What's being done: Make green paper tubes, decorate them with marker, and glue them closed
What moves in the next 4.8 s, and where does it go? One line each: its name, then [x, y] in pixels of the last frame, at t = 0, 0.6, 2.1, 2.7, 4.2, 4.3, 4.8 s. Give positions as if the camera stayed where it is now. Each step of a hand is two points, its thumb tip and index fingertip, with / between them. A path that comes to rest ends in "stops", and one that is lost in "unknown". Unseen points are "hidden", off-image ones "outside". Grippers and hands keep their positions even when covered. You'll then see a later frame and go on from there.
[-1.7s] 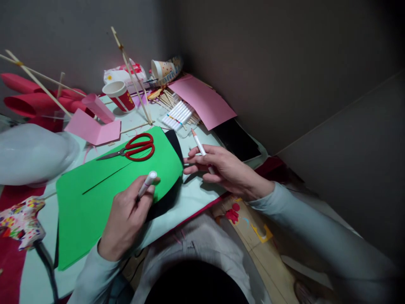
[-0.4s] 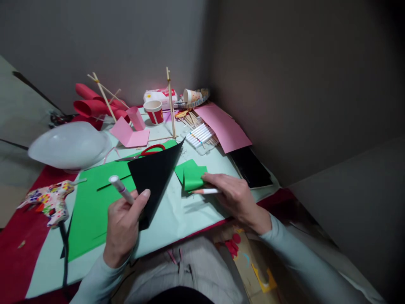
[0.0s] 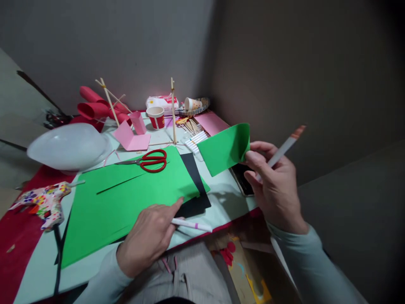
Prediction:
white marker with orange tip: [280, 153] [174, 163] [155, 186] [158, 193] [158, 196] [160, 197] [167, 194]
capped white marker with purple band: [190, 225] [112, 192] hidden hidden hidden hidden hidden
small green paper piece: [225, 149] [135, 199] [150, 201] [149, 199] stops
black paper sheet: [195, 201] [158, 225] stops
left hand: [172, 216]/[178, 212] [125, 198]/[115, 215] [142, 230]/[150, 209] [141, 229]/[146, 208] [139, 230]/[145, 207] [140, 230]/[145, 208] [140, 228]/[147, 211]
right hand: [240, 154]/[244, 151] [160, 170]/[166, 178] [145, 186]/[141, 185] [144, 197]/[146, 194] [146, 195]/[146, 196] [147, 196]/[147, 198] [156, 192]/[157, 194]

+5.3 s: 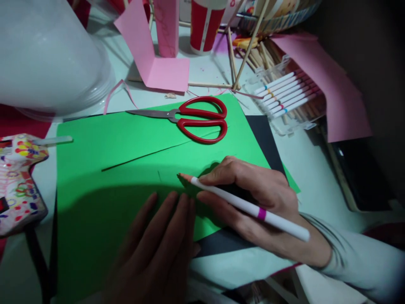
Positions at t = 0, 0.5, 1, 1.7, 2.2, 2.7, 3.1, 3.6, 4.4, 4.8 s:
white marker with orange tip: [244, 206] [236, 199] [273, 226] [292, 212] [294, 188] [272, 190] [249, 211] [247, 207] [260, 190] [289, 183]
capped white marker with purple band: hidden hidden hidden [209, 295] outside outside hidden hidden hidden outside
small green paper piece: [189, 186] [189, 182] [195, 186] [198, 185] [196, 186] [196, 185] [195, 186] [194, 185] [194, 185] [197, 184]
left hand: [183, 237]/[197, 206] [185, 236]/[196, 208] [189, 242]/[198, 214] [188, 239]/[195, 212] [178, 244]/[196, 214] [176, 246]/[192, 217] [180, 252]/[197, 220] [180, 250]/[196, 222] [181, 250]/[197, 222] [168, 253]/[196, 221]
right hand: [201, 198]/[202, 194] [203, 191]/[200, 190] [229, 194]/[241, 213] [238, 187]/[253, 201] [246, 172]/[247, 173] [233, 186]/[242, 188] [223, 210]/[232, 210] [219, 204]/[228, 207] [231, 185]/[244, 193] [262, 180]/[277, 185]

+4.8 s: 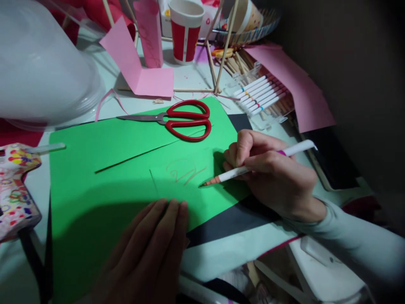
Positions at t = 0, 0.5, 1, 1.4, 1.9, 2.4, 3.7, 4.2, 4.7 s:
white marker with orange tip: [261, 164] [250, 131] [234, 139] [236, 146] [223, 152] [221, 157] [280, 120] [277, 115] [256, 143]
capped white marker with purple band: [204, 291] [210, 296] [213, 298] [209, 296] [202, 294] [205, 294] [214, 299] stops
left hand: [164, 245]/[188, 211] [168, 247]/[188, 211] [168, 249]/[189, 213] [171, 250]/[189, 214] [170, 243]/[186, 211] [166, 249]/[187, 211] [170, 244]/[189, 211] [164, 240]/[189, 209] [170, 241]/[192, 209]
right hand: [240, 165]/[252, 168] [220, 141]/[216, 140] [208, 145]/[205, 149] [200, 158]/[202, 159] [190, 166]/[195, 168] [189, 172]/[195, 173] [247, 125]/[257, 135] [253, 112]/[249, 117] [229, 140]/[223, 141]

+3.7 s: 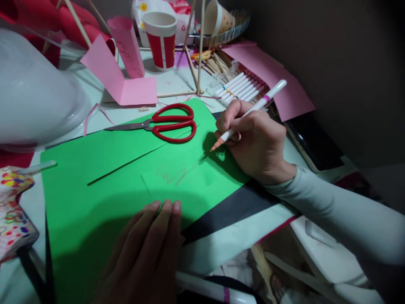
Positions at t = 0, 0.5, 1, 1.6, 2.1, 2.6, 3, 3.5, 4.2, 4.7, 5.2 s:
white marker with orange tip: [250, 114] [247, 109] [228, 137] [206, 153] [207, 151] [203, 152] [203, 153] [201, 154] [207, 159] [203, 155] [203, 156]
capped white marker with purple band: [212, 290] [212, 290] [210, 288] [203, 282] [196, 278] [202, 282] [201, 281] [201, 281] stops
right hand: [224, 122]/[234, 130] [226, 109]/[224, 115] [205, 138]/[201, 139] [176, 165]/[191, 164] [177, 158]/[193, 160] [174, 162]/[190, 162] [172, 162]/[190, 162] [169, 166]/[190, 163] [173, 169]/[193, 169] [170, 165]/[191, 164] [173, 165]/[191, 164]

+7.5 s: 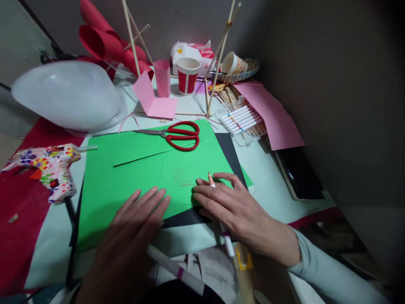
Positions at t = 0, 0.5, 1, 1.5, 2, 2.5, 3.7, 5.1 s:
white marker with orange tip: [221, 215] [248, 214] [266, 224] [274, 220] [241, 181] [251, 163] [206, 180] [204, 177]
capped white marker with purple band: [174, 269] [31, 281] [42, 251] [88, 214] outside [181, 274] hidden hidden
small green paper piece: [184, 186] [195, 209] [184, 205] [192, 226] [186, 200] [183, 181] stops
left hand: [144, 231]/[170, 203] [132, 218]/[143, 221] [150, 217]/[146, 227] [169, 220]/[152, 208] [120, 215]/[133, 206] [156, 230]/[182, 205] [174, 223]/[181, 203] [172, 225]/[181, 202]
right hand: [205, 207]/[192, 200] [231, 249]/[219, 249] [222, 237]/[215, 260] [227, 199]/[217, 170] [201, 172]/[202, 182] [218, 156]/[203, 161] [183, 181]/[186, 182] [182, 177]/[185, 179]

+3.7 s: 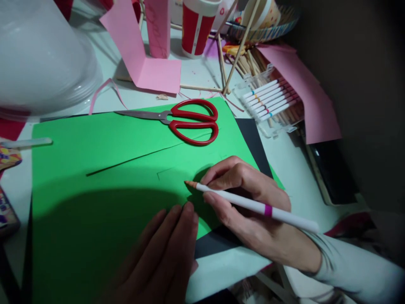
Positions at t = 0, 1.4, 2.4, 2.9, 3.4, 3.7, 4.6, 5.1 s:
white marker with orange tip: [249, 204] [252, 204] [257, 188] [258, 201] [249, 201] [247, 201] [266, 204] [283, 198]
left hand: [190, 253]/[197, 222] [186, 254]/[198, 223] [189, 255]/[199, 222] [188, 257]/[197, 222] [188, 257]/[198, 222] [190, 257]/[199, 222] [185, 255]/[201, 223] [184, 257]/[205, 225]
right hand: [205, 200]/[215, 207] [207, 198]/[214, 202] [211, 183]/[218, 186] [208, 195]/[213, 198] [203, 197]/[204, 197] [204, 197]/[204, 199] [215, 194]/[227, 205] [231, 180]/[239, 191]

